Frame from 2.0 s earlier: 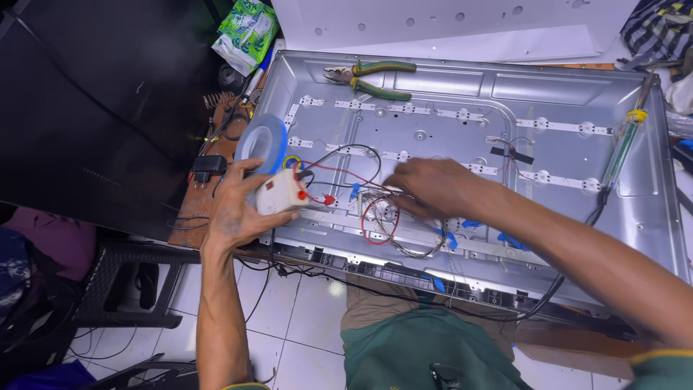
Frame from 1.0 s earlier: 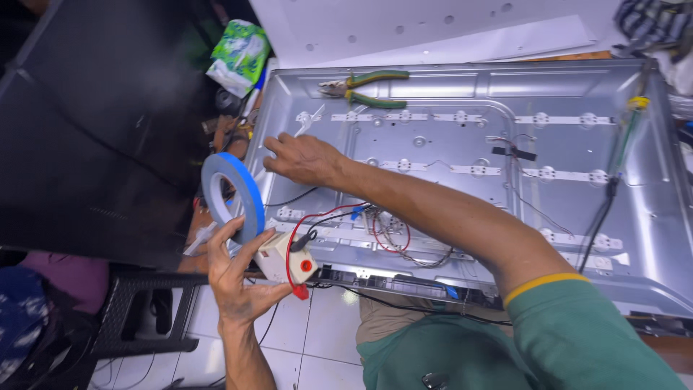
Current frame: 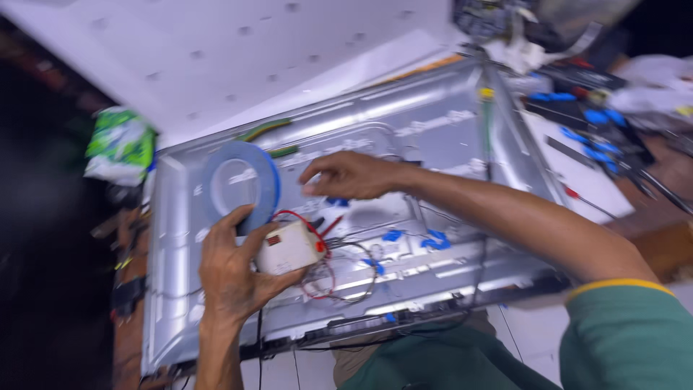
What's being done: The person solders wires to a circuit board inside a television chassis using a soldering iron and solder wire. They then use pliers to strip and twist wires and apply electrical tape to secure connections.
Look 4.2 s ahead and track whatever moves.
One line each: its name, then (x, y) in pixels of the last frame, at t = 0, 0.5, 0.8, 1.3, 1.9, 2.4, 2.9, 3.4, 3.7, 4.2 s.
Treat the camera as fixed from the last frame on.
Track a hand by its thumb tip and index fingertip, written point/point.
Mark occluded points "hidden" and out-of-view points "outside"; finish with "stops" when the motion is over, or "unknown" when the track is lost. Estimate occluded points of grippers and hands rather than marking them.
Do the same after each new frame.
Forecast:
white LED tester box: (288, 248) (374, 215) (373, 229) (371, 245) (321, 281) (358, 297) (406, 272) (379, 268) (404, 277) (409, 277)
blue tape roll: (238, 187) (321, 163) (331, 169) (365, 166) (440, 91) (498, 91) (530, 167) (623, 137) (573, 159) (576, 162)
left hand: (306, 263)/(275, 223) (388, 239)/(356, 200) (386, 254)/(360, 211) (378, 267)/(360, 222) (336, 311)/(314, 272) (373, 327)/(347, 292) (427, 297)/(393, 259) (406, 289)/(371, 247) (432, 297)/(386, 258) (431, 300)/(389, 257)
right hand: (310, 184)/(301, 182) (384, 185)/(366, 196) (386, 199)/(377, 208) (381, 163)/(396, 177) (450, 94)/(451, 104) (512, 96)/(512, 104) (550, 179)/(546, 176) (621, 153)/(635, 156) (580, 187)/(583, 164) (574, 173)/(582, 139)

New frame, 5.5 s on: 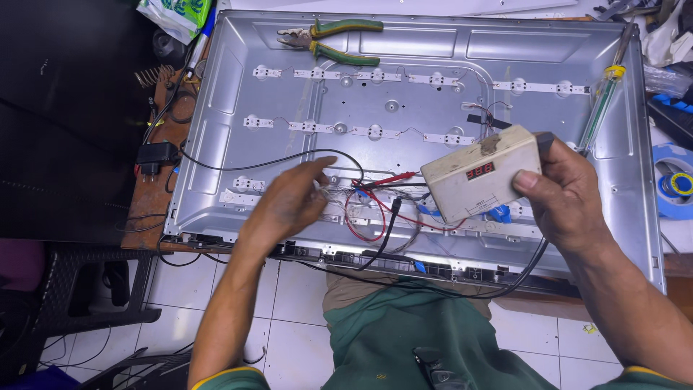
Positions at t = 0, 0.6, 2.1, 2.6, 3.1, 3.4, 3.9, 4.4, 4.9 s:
white LED tester box: (481, 175) (470, 185) (461, 203) (461, 203) (461, 203) (461, 203) (463, 202) (465, 197) (453, 205)
twisted wire bundle with white connector: (379, 214) (174, 117) (333, 67) (296, 65) (300, 71) (328, 76) (401, 190) (396, 221) (396, 221)
left hand: (321, 198)/(335, 158) (64, 115)/(52, 90) outside outside/(182, 19) outside/(206, 19) outside/(260, 6) (364, 175)/(384, 166) (344, 170)/(351, 135) (351, 189)/(362, 165)
right hand: (521, 176)/(506, 150) (489, 174)/(485, 163) (394, 189)/(403, 186) (408, 160)/(416, 164) (422, 146)/(418, 146) (441, 144)/(437, 142) (459, 198)/(454, 181) (472, 192)/(466, 191) (432, 190)/(432, 180)

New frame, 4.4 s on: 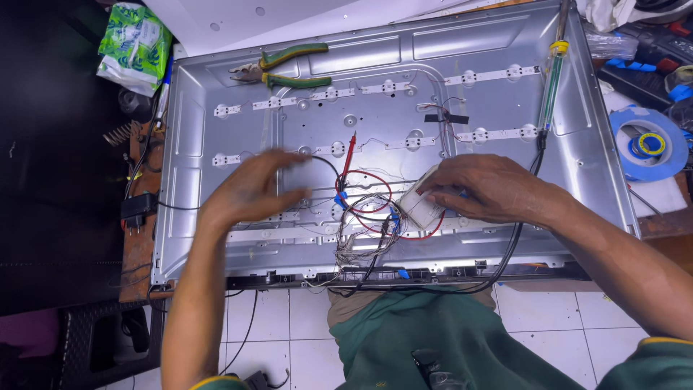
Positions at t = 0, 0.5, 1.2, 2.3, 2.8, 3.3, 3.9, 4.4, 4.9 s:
twisted wire bundle with white connector: (366, 236) (366, 236) (353, 250) (303, 122) (310, 177) (366, 128) (346, 114) (354, 172) (355, 164)
red test probe with lead: (349, 157) (349, 157) (320, 195) stops
left hand: (304, 196)/(307, 159) (320, 209)/(327, 183) (327, 238)/(322, 236) (270, 150)/(281, 145) (239, 158)/(297, 146) (344, 218)/(335, 147) (229, 138)/(231, 138) (248, 164)/(259, 165) (263, 187)/(267, 175)
right hand: (428, 196)/(425, 194) (393, 199)/(394, 188) (340, 208)/(327, 204) (381, 160)/(350, 134) (358, 145)/(344, 151) (359, 143)/(353, 114) (476, 103)/(474, 99) (466, 141)/(490, 163) (452, 147)/(449, 141)

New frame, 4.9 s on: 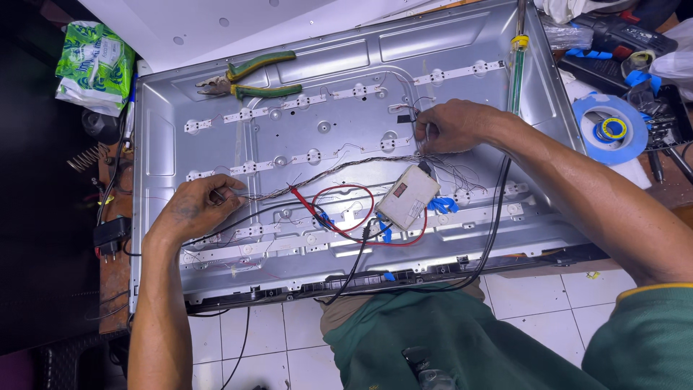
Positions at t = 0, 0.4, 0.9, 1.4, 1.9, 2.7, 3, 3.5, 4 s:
twisted wire bundle with white connector: (330, 171) (335, 169) (332, 165) (360, 157) (362, 158) (361, 153) (326, 129) (324, 123) (307, 101)
green and yellow soldering iron: (518, 65) (518, 65) (518, 65) (536, 66) (575, 121) (564, 60) (527, 51) (518, 55) (516, 62)
left hand: (238, 201)/(243, 189) (244, 207)/(246, 195) (248, 219)/(243, 193) (300, 183)/(293, 169) (300, 169)/(293, 179) (292, 166)/(291, 165) (242, 136)/(241, 138) (242, 134)/(242, 138) (237, 124)/(235, 119)
right hand: (425, 146)/(422, 140) (434, 87)/(413, 92) (445, 90)/(452, 82) (516, 108)/(527, 89) (540, 182)/(549, 169) (550, 105)/(558, 90) (522, 89)/(527, 73) (501, 97)/(509, 69) (406, 137)/(401, 128)

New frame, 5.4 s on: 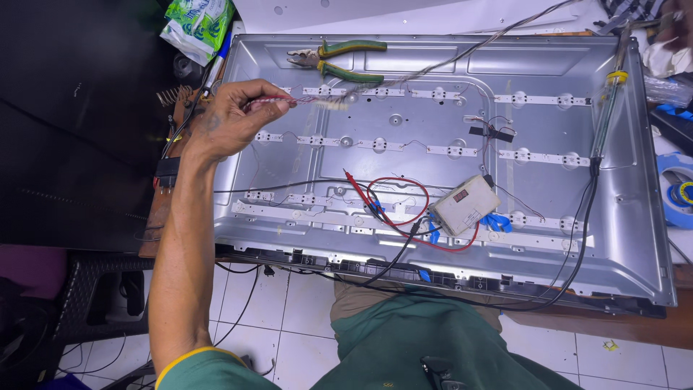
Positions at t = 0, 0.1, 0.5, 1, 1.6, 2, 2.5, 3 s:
twisted wire bundle with white connector: (433, 67) (444, 85) (406, 120) (408, 115) (422, 127) (397, 134) (371, 141) (359, 122)
left hand: (288, 105)/(291, 100) (285, 101)/(288, 99) (240, 82)/(247, 93) (272, 93)/(240, 95) (292, 107)/(267, 102) (273, 108)/(261, 102) (252, 123)/(237, 110) (230, 105)/(211, 96)

